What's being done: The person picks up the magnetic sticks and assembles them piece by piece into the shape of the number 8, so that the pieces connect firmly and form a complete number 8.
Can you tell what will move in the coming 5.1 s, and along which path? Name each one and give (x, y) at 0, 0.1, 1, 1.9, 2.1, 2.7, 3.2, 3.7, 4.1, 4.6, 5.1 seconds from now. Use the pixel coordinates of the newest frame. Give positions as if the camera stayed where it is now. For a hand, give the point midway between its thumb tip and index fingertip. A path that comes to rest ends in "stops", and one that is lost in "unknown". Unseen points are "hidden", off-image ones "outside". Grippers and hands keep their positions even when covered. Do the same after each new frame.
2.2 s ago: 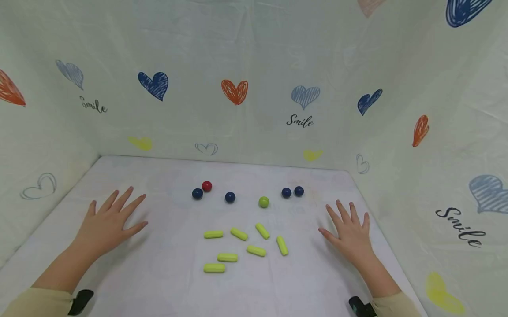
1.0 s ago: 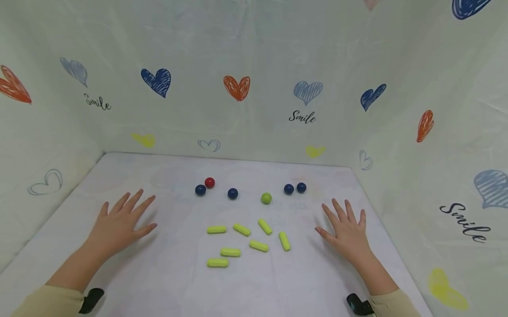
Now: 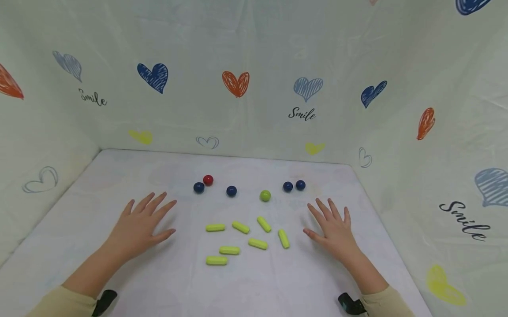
lime green magnetic stick: (217, 261) (217, 261) (217, 261) (217, 261) (217, 261) (216, 260) (217, 258) (218, 236) (218, 216) (217, 206) (215, 197)
left hand: (168, 220) (171, 221) (196, 240) (209, 263) (209, 265) (209, 267) (211, 264) (212, 242) (211, 223) (212, 211) (210, 202)
right hand: (305, 220) (303, 221) (276, 232) (252, 252) (249, 255) (247, 258) (247, 247) (246, 221) (242, 206) (235, 197) (228, 193)

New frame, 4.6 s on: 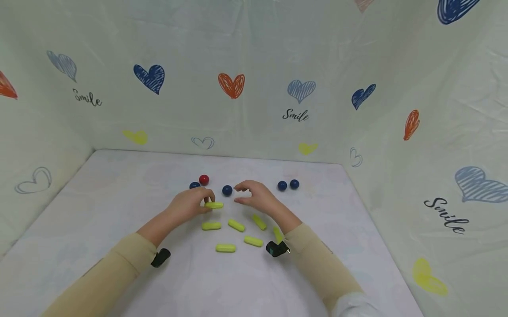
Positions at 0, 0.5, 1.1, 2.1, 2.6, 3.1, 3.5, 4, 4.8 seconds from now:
lime green magnetic stick: (214, 205) (211, 196) (213, 193) (211, 192) (213, 192) (218, 192) (221, 194) stops
left hand: (208, 210) (206, 202) (207, 198) (204, 197) (208, 197) (212, 197) (214, 198) (212, 196) (197, 189)
right hand: (231, 196) (224, 192) (219, 191) (221, 195) (226, 194) stops

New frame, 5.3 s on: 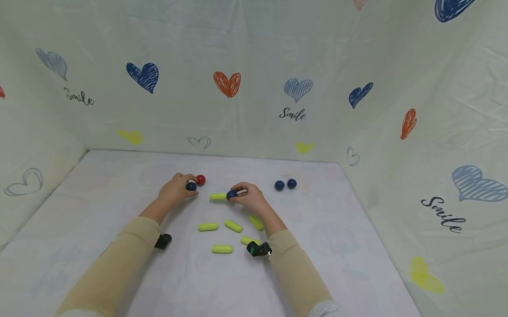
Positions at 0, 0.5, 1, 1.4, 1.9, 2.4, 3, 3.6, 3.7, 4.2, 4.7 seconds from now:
dark blue magnetic ball: (191, 186) (191, 187) (189, 188) (191, 189) (198, 192) (202, 191) (208, 193) stops
left hand: (192, 190) (191, 191) (188, 192) (191, 192) (198, 194) (202, 192) stops

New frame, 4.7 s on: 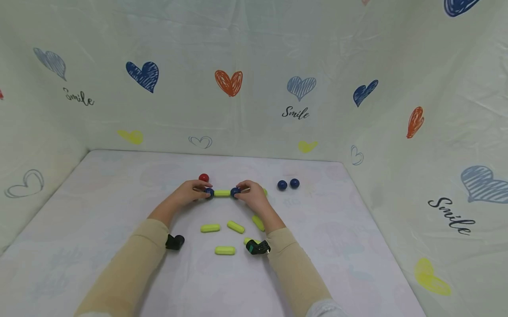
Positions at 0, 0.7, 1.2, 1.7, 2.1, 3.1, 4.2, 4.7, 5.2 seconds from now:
lime green magnetic stick: (210, 228) (210, 228) (210, 228) (210, 228) (210, 228) (210, 229) (214, 214) (213, 208) (211, 205)
right hand: (232, 192) (234, 194) (226, 204) (213, 215) (206, 224) (203, 233) (208, 216) (208, 206) (207, 202)

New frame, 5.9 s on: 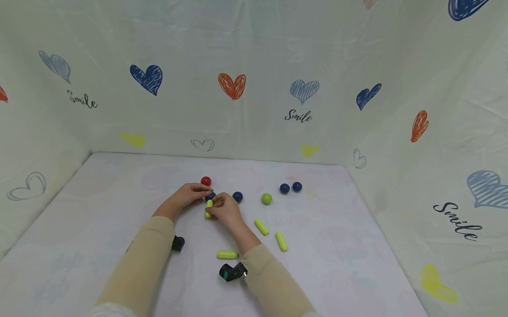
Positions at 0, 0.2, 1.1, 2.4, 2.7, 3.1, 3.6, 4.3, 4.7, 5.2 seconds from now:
lime green magnetic ball: (267, 199) (267, 199) (267, 199) (267, 199) (267, 199) (267, 199) (267, 199) (265, 198) (258, 200) (246, 203)
right hand: (205, 207) (205, 207) (212, 206) (247, 202) (254, 201) (259, 201) (260, 198) (259, 199) (253, 201) (240, 204)

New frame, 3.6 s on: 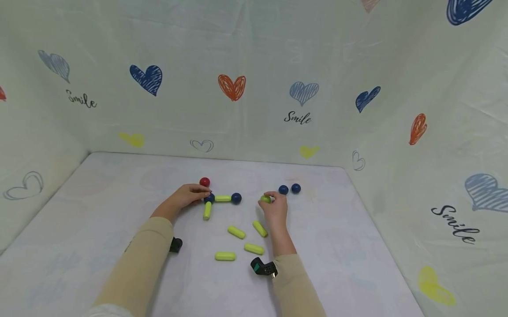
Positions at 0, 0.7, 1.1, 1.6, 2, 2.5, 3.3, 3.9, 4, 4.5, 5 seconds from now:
lime green magnetic ball: (266, 200) (264, 200) (257, 202) (245, 204) (234, 208) (222, 214) (211, 221) (208, 223) stops
right hand: (259, 199) (258, 201) (252, 203) (239, 205) (228, 208) (216, 213) (204, 223) (202, 226) stops

